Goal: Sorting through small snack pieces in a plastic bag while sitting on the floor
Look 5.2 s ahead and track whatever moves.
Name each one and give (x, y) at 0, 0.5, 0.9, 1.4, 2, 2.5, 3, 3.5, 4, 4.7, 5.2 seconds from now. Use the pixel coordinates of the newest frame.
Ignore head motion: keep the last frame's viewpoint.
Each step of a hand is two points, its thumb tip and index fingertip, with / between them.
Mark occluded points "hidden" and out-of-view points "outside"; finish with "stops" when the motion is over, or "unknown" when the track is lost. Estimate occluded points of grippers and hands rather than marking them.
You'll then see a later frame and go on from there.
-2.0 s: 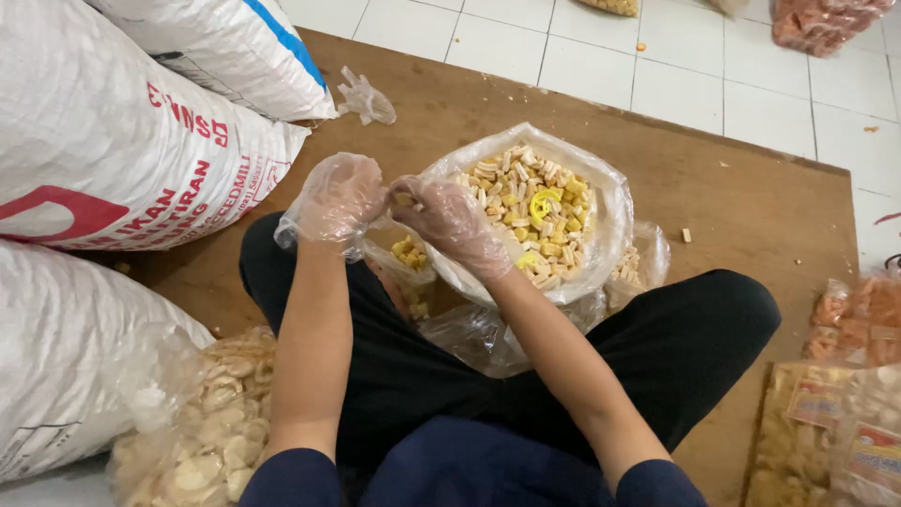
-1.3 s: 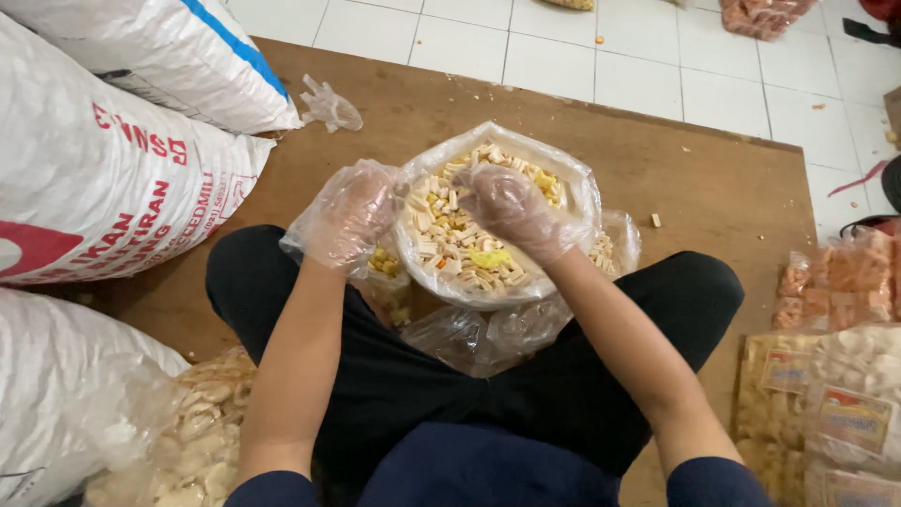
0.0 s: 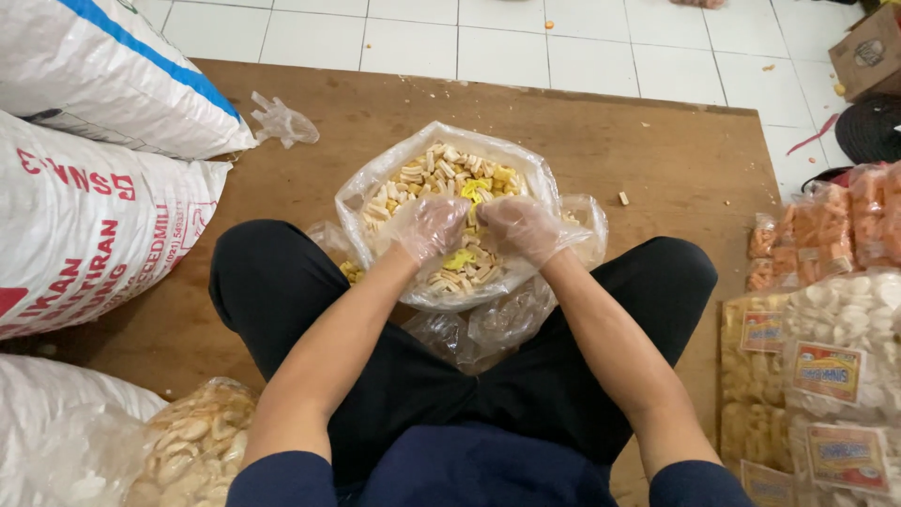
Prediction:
left hand: (459, 220)/(451, 226) (359, 199)/(348, 203) (303, 202)/(299, 209) (300, 202)/(304, 214) (412, 200)/(411, 215) (458, 228)/(459, 231) (444, 219)/(446, 222) (383, 197)/(398, 186) (308, 205)/(324, 189) (300, 212)/(293, 196) (348, 201)/(335, 197)
right hand: (484, 242)/(493, 226) (427, 223)/(433, 217) (326, 234)/(331, 215) (335, 218)/(338, 208) (485, 201)/(493, 191) (486, 240)/(491, 216) (479, 233)/(480, 222) (477, 224)/(477, 214) (428, 206)/(432, 206) (315, 233)/(315, 212) (415, 196)/(423, 179)

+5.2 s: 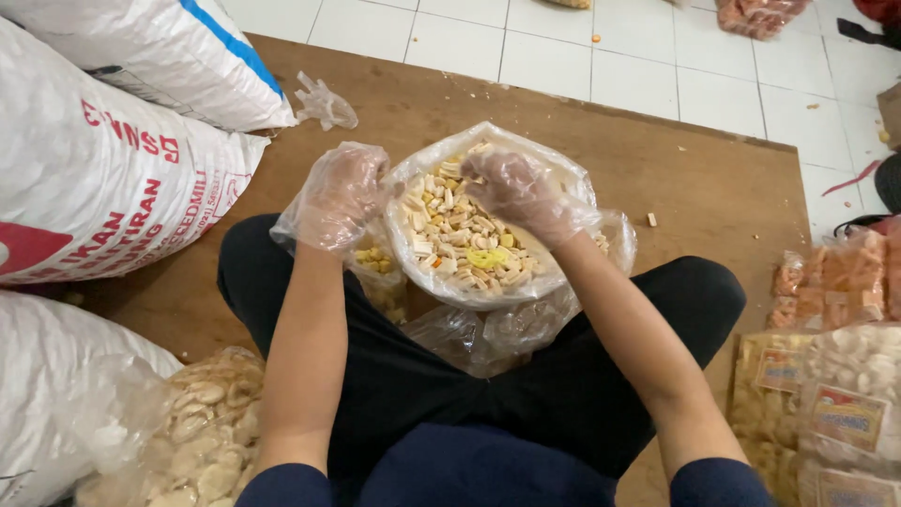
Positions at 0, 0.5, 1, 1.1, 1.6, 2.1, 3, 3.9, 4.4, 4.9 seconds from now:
left hand: (396, 188)/(385, 182) (493, 210)/(490, 222) (517, 248)/(517, 248) (513, 247)/(507, 249) (520, 240)/(509, 255) (459, 195)/(450, 196) (327, 184)/(324, 174) (455, 167)/(455, 168) (483, 225)/(480, 220) (468, 207)/(466, 222)
right hand: (458, 191)/(468, 175) (563, 195)/(578, 197) (547, 219)/(558, 235) (547, 220)/(558, 235) (528, 219)/(529, 215) (524, 199)/(527, 205) (359, 222)/(356, 188) (525, 198)/(535, 186) (550, 193)/(548, 196) (536, 214)/(533, 206)

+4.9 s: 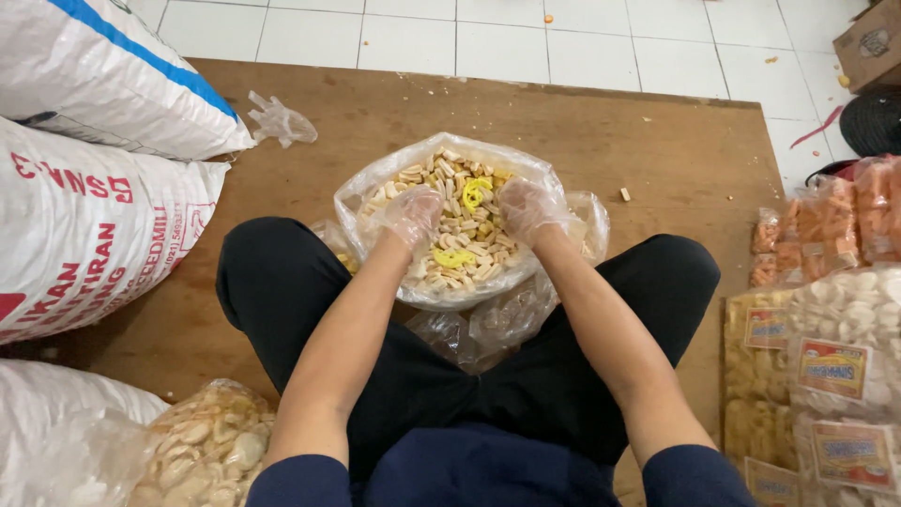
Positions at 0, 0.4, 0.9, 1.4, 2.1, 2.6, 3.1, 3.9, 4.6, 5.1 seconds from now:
left hand: (430, 208)/(431, 224) (428, 223)/(429, 229) (427, 204)/(430, 212) (342, 185)/(338, 193) (304, 221)/(303, 227) (338, 233)/(337, 236) (452, 218)/(448, 222) (468, 214)/(466, 221) (472, 219)/(462, 222) (473, 228)/(461, 213)
right hand: (499, 207)/(496, 199) (509, 206)/(498, 196) (483, 201)/(492, 194) (423, 197)/(431, 184) (305, 237)/(318, 216) (398, 201)/(411, 182) (526, 164)/(526, 163) (494, 213)/(502, 209) (488, 215)/(491, 206) (485, 219)/(486, 213)

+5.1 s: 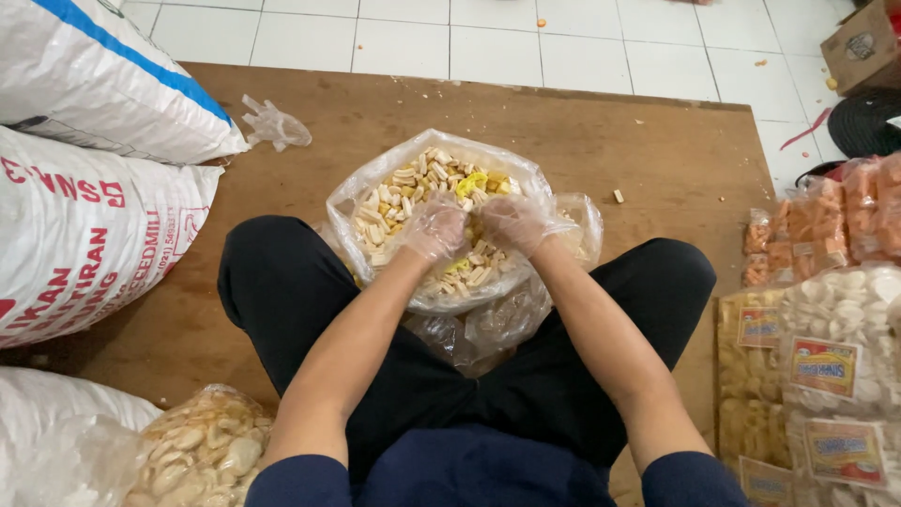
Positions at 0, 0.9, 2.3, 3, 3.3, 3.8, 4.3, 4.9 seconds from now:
small clear bag of yellow snacks: (331, 245) (331, 245) (338, 281) (334, 264) (338, 275) (337, 283) (345, 285) (341, 289)
left hand: (465, 235)/(453, 220) (277, 195)/(275, 196) (310, 261)/(278, 272) (312, 239)/(310, 246) (322, 289)/(326, 274) (321, 271)/(308, 262) (337, 266)/(334, 258) (315, 243)/(309, 243)
right hand: (478, 226)/(479, 219) (359, 230)/(365, 207) (447, 229)/(446, 210) (450, 237)/(453, 219) (449, 241)/(452, 218) (452, 241)/(454, 220) (460, 240)/(463, 217) (462, 236)/(467, 216)

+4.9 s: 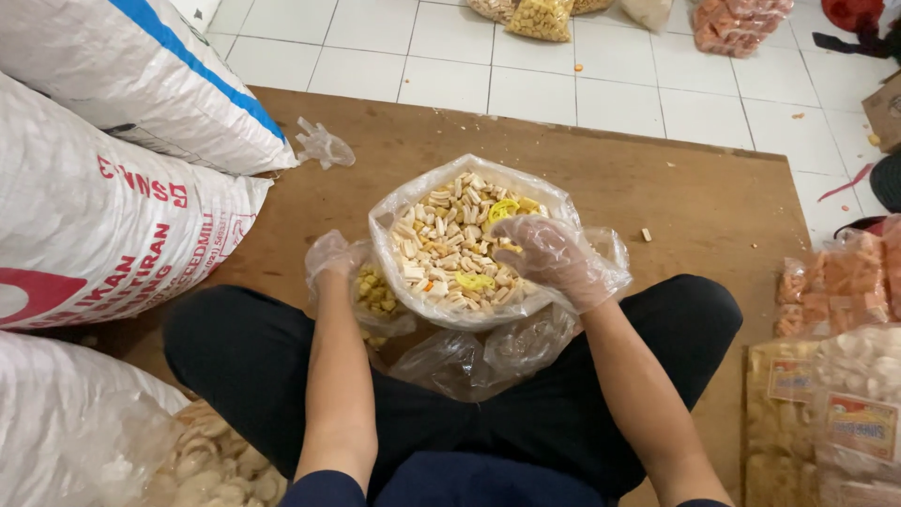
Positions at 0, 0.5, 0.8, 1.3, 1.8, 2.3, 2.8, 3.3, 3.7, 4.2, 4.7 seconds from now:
left hand: (353, 251)/(347, 251) (391, 151)/(383, 120) (460, 220)/(465, 204) (449, 227)/(449, 213) (420, 243)/(419, 233) (452, 241)/(446, 236) (449, 243)/(446, 248) (450, 247)/(442, 252) (457, 252)/(449, 254) (467, 249)/(465, 253) (501, 246)/(501, 235)
right hand: (492, 253)/(498, 235) (492, 248)/(492, 227) (494, 251)/(497, 237) (468, 255)/(466, 254) (462, 270)/(458, 262) (451, 263)/(450, 268) (452, 257)/(447, 258) (510, 231)/(494, 229) (508, 242)/(501, 232) (498, 249)/(500, 240) (522, 238)/(529, 224)

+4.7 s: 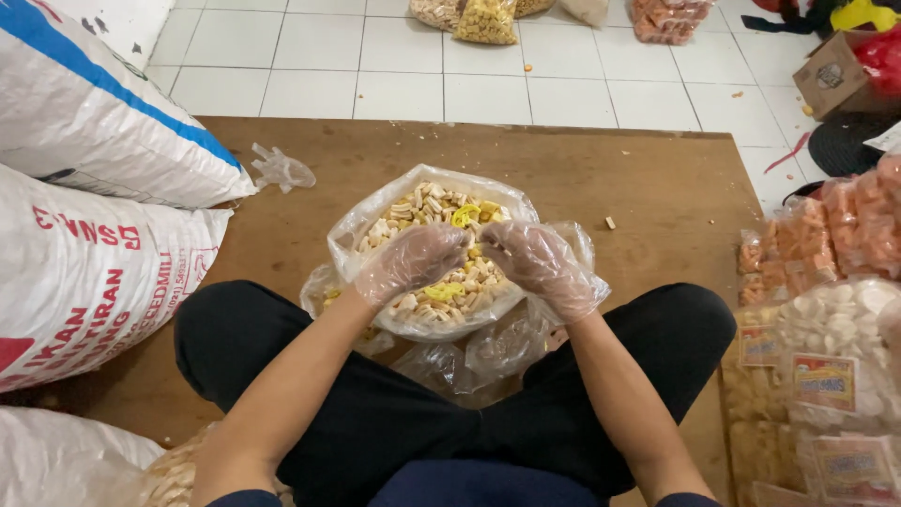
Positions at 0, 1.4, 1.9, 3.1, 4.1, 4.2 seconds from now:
left hand: (464, 260)/(463, 249) (588, 211)/(590, 210) (597, 210)/(597, 208) (420, 299)/(416, 287) (407, 282)/(412, 292) (404, 281)/(411, 291)
right hand: (482, 251)/(487, 237) (616, 220)/(619, 213) (618, 214)/(619, 203) (457, 267)/(462, 246) (454, 292)/(454, 277) (455, 292)/(457, 276)

